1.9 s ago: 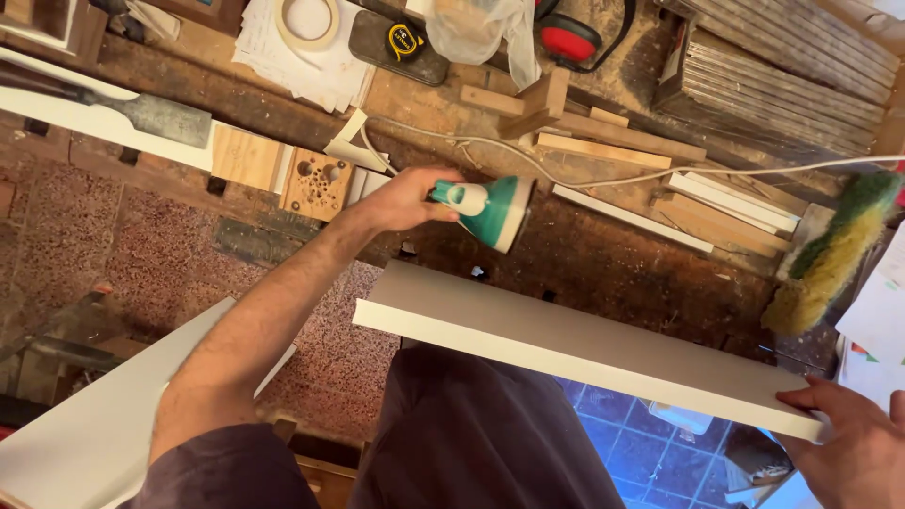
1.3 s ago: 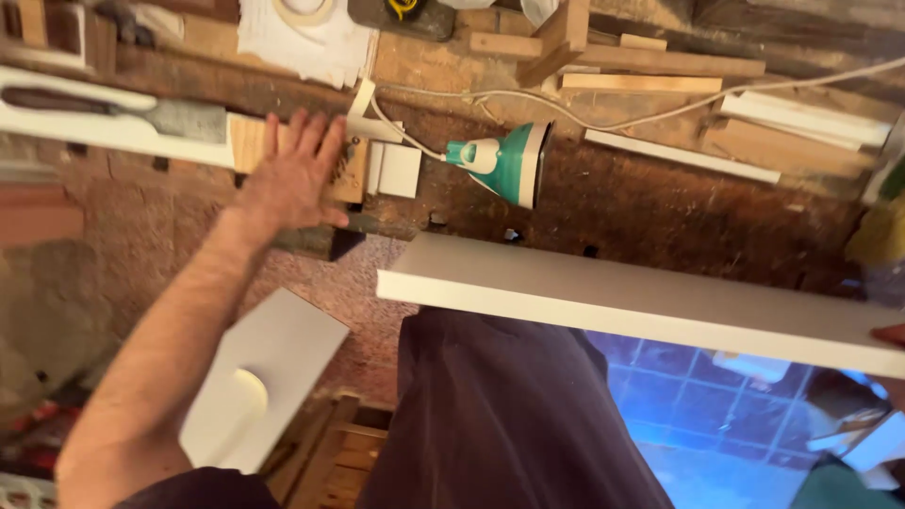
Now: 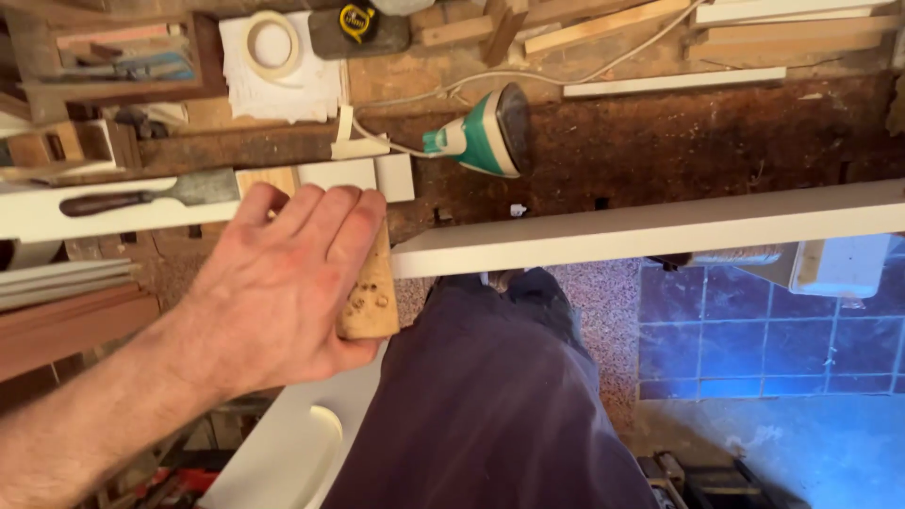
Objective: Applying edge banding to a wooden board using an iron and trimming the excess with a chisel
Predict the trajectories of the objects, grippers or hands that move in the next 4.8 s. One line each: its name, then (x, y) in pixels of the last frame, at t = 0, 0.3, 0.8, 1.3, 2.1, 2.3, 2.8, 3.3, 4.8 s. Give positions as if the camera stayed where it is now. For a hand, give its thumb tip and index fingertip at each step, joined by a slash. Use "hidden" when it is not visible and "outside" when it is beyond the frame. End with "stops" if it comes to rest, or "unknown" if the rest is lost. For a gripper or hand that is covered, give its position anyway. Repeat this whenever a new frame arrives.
wooden block with drilled holes: (359, 271) (448, 276) (672, 260) (904, 257) outside outside outside outside outside
left hand: (384, 351)/(372, 201) (467, 355)/(471, 194) (678, 341)/(737, 178) (895, 343)/outside outside outside outside outside outside

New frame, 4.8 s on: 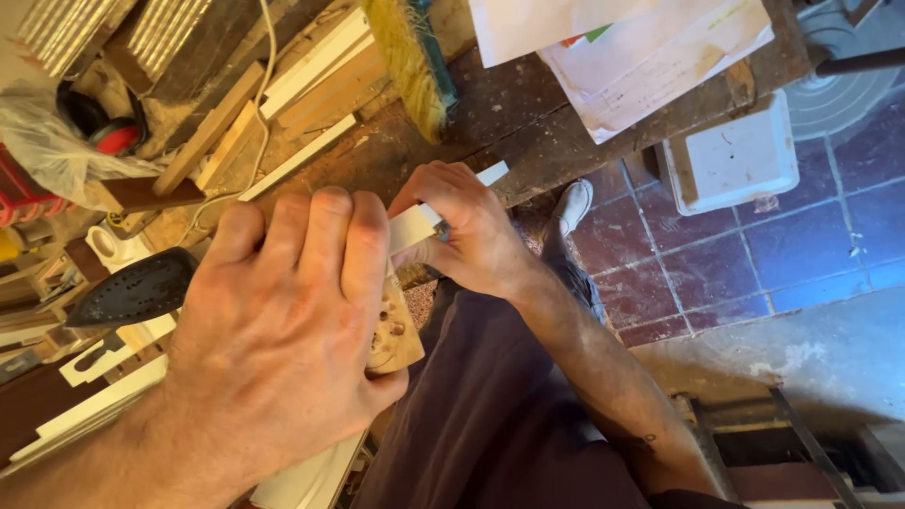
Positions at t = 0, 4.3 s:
wooden block with drilled holes: (382, 314) (59, 454)
left hand: (419, 371)/(357, 204) (24, 495)/outside

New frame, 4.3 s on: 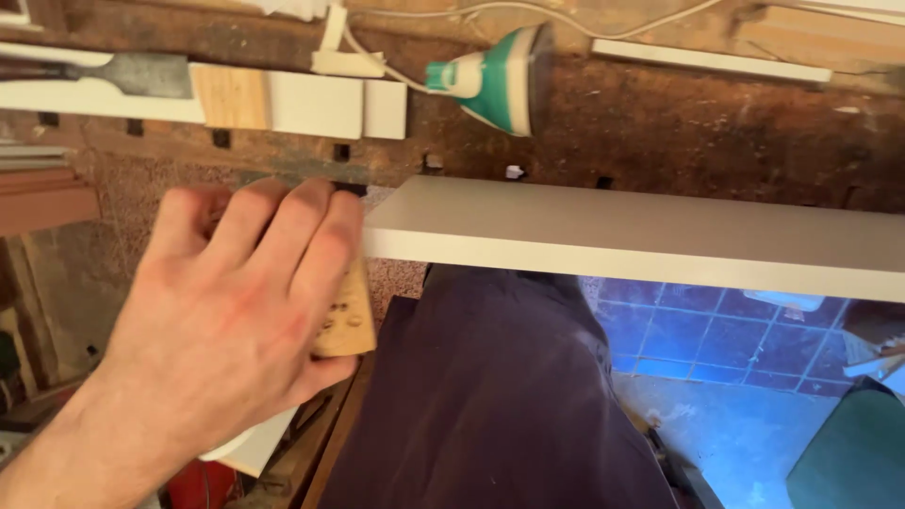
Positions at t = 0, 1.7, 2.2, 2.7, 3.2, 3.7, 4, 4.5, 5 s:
wooden block with drilled holes: (335, 294) (204, 108) (201, 104) (201, 104) (201, 104) hidden hidden hidden hidden
wide chisel with dark wooden handle: (92, 72) (92, 72) (89, 91) (102, 114) (279, 272) (386, 286) (397, 290) (391, 297) (383, 294)
left hand: (362, 364)/(340, 196) (178, 158)/(148, 32) (73, 106)/(60, 70) (54, 142)/(44, 128) (224, 289)/(252, 286) (313, 342)/(268, 251) (324, 344)/(283, 241) (329, 337)/(298, 228) (323, 350)/(302, 227)

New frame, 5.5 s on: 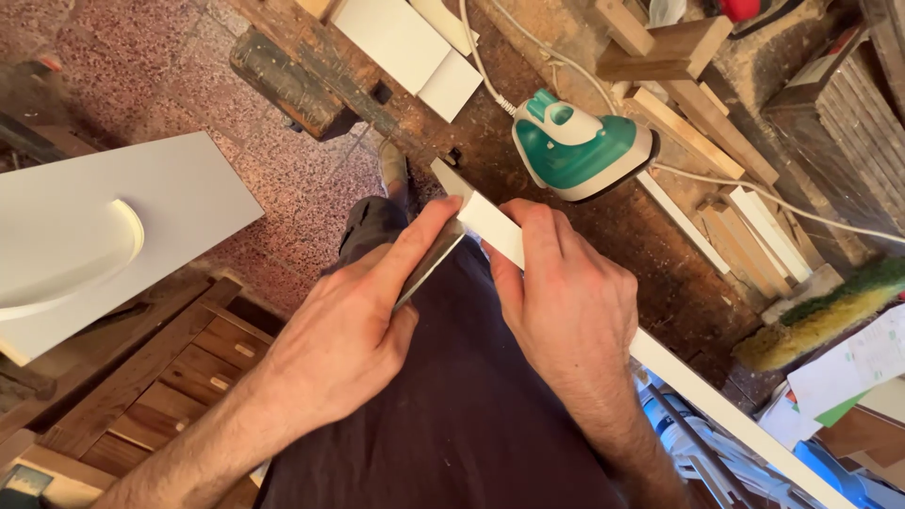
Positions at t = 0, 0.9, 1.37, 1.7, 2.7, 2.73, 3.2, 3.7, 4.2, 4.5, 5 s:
wide chisel with dark wooden handle: (419, 274) (404, 286) (401, 285) (409, 282) (355, 251) (357, 251) (367, 261) (375, 264) (365, 232) stops
left hand: (394, 319)/(452, 194) (399, 317)/(445, 199) (398, 319)/(441, 199) (399, 316)/(446, 197) (389, 302)/(432, 182) (389, 302)/(434, 183) (385, 310)/(446, 205) (399, 309)/(445, 208) (374, 267)/(423, 181) stops
right hand: (488, 244)/(512, 217) (479, 252)/(507, 224) (476, 255)/(504, 228) (479, 253)/(508, 229) (471, 232)/(476, 196) (467, 229)/(473, 194) (443, 224)/(453, 191) (445, 217)/(454, 189) (467, 221)/(472, 194) (456, 213)/(461, 194) (442, 202)/(452, 192)

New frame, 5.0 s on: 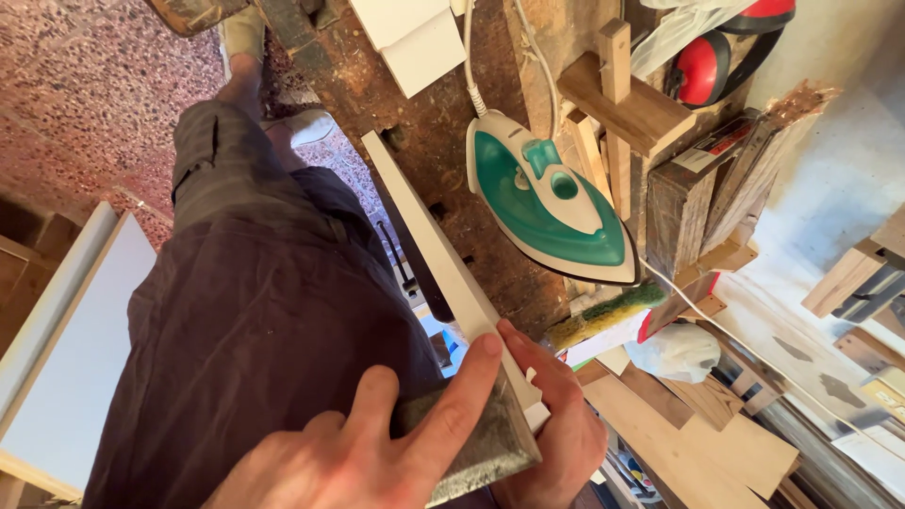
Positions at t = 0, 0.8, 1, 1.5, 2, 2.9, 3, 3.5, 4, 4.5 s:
wide chisel with dark wooden handle: (413, 441) (429, 432) (422, 432) (427, 412) (448, 394) (255, 209) (194, 170) (204, 178) (400, 360) (412, 372)
left hand: (366, 431)/(483, 335) (409, 442)/(490, 329) (408, 442)/(484, 329) (408, 448)/(484, 307) (464, 413)/(527, 328) (251, 257)/(284, 204) (209, 210)/(225, 171) (278, 250)/(328, 123) (450, 478)/(558, 341) (466, 484)/(560, 337)
right hand: (502, 362)/(512, 341) (495, 369)/(519, 335) (488, 368)/(519, 338) (486, 371)/(521, 342) (507, 384)/(546, 356) (516, 397)/(558, 315) (522, 410)/(594, 332) (554, 394)/(559, 401) (527, 467)/(589, 332) (553, 492)/(572, 330)

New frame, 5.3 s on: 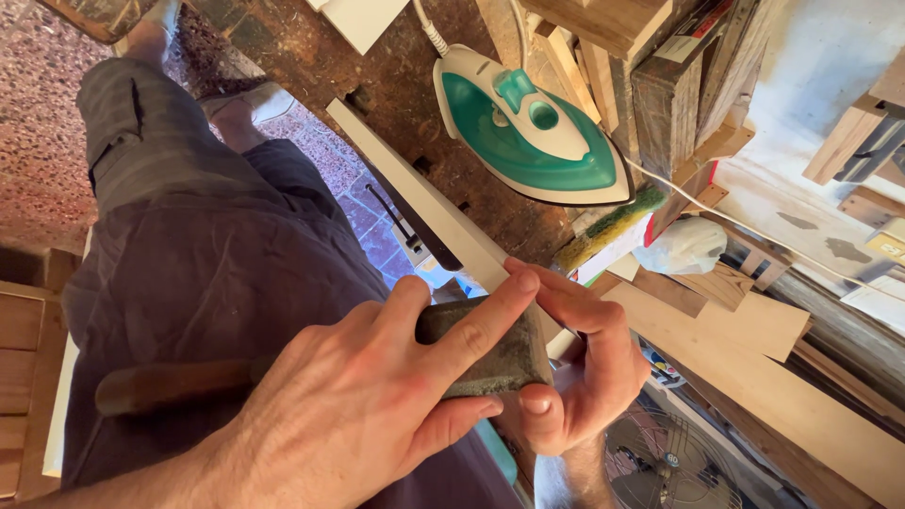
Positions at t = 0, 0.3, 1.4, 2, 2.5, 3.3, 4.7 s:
wide chisel with dark wooden handle: (424, 361) (430, 362) (434, 349) (424, 337) (408, 405) (396, 328) (439, 409)
left hand: (495, 412)/(525, 280) (503, 417)/(532, 288) (505, 400)/(533, 261) (484, 409)/(503, 227) (449, 497)/(542, 334) (472, 426)/(497, 281) (510, 447)/(499, 292)
right hand: (534, 385)/(540, 297) (547, 400)/(545, 291) (547, 368)/(542, 297) (537, 359)/(554, 291) (526, 321)/(534, 295) (590, 306)/(582, 306) (577, 427)/(574, 307)

